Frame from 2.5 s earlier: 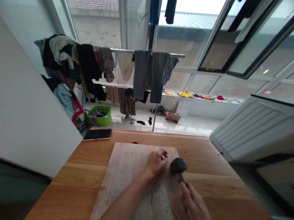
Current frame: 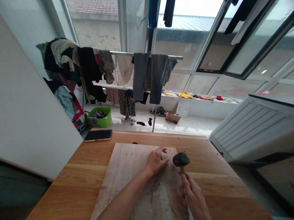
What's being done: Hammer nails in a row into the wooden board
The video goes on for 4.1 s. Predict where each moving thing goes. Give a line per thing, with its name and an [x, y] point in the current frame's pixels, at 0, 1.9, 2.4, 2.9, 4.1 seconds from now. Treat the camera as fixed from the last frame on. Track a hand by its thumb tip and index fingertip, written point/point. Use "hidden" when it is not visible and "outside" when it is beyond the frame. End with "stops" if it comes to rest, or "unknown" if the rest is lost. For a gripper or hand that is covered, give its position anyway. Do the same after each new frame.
black rubber mallet with wooden handle: [183, 174] [181, 175] [180, 176] [181, 176] [175, 169]
left hand: [168, 160]/[168, 151] [166, 160]/[168, 155] [161, 170]/[161, 167] [162, 178]/[162, 178] [158, 158]/[161, 155]
right hand: [182, 175]/[179, 181] [180, 176]/[176, 181] [179, 175]/[175, 182] [179, 176]/[176, 182] [173, 170]/[169, 169]

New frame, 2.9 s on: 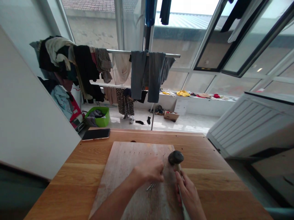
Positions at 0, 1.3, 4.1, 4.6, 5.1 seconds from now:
black rubber mallet with wooden handle: [178, 172] [172, 165] [178, 178] stops
left hand: [160, 174]/[160, 175] [156, 155]/[158, 152] unknown
right hand: [176, 172]/[173, 178] [170, 166]/[167, 166] [175, 182]/[172, 184] stops

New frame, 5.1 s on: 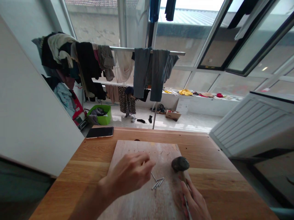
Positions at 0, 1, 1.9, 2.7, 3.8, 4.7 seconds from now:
black rubber mallet with wooden handle: [183, 178] [183, 179] [172, 167] [166, 165] [178, 175] [178, 175]
silver nail: [153, 177] [154, 149] [156, 151] [156, 152] hidden [155, 152]
left hand: [148, 171]/[152, 169] [154, 149]/[156, 148] [154, 154]/[156, 151] [155, 154]/[157, 148] [153, 156]/[156, 156] [149, 152]/[152, 152]
right hand: [181, 182]/[178, 184] [182, 182]/[178, 181] [170, 169]/[167, 170] [166, 168]/[163, 169] [178, 181]/[175, 178] [177, 191]/[175, 182]

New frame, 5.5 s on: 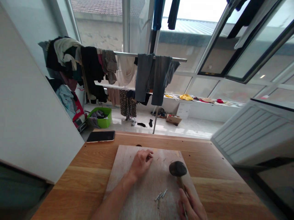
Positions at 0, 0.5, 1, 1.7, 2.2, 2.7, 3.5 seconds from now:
black rubber mallet with wooden handle: [169, 175] [161, 169] [165, 172] [178, 186] [177, 186] [178, 186] [160, 170]
left hand: [150, 159]/[154, 156] [151, 159]/[154, 154] [151, 160]/[154, 153] [160, 207]/[159, 207] [159, 190]/[161, 193] [146, 158]/[149, 157] [145, 159]/[148, 153]

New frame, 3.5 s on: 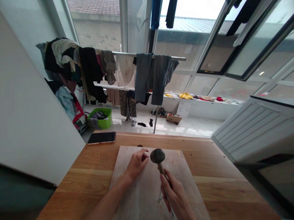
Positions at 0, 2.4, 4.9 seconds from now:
black rubber mallet with wooden handle: [162, 170] [173, 182] hidden
left hand: [147, 159]/[149, 153] [141, 159]/[143, 158] [144, 180]/[146, 182]
right hand: [160, 174]/[156, 172] [173, 188]/[169, 186] unknown

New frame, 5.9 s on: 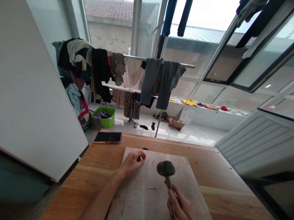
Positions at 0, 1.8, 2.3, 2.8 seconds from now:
black rubber mallet with wooden handle: [169, 183] hidden hidden [157, 178]
silver nail: [152, 188] [138, 156] stops
left hand: [143, 161]/[145, 160] [137, 157]/[141, 155] [137, 160]/[139, 159] [137, 161]/[139, 159]

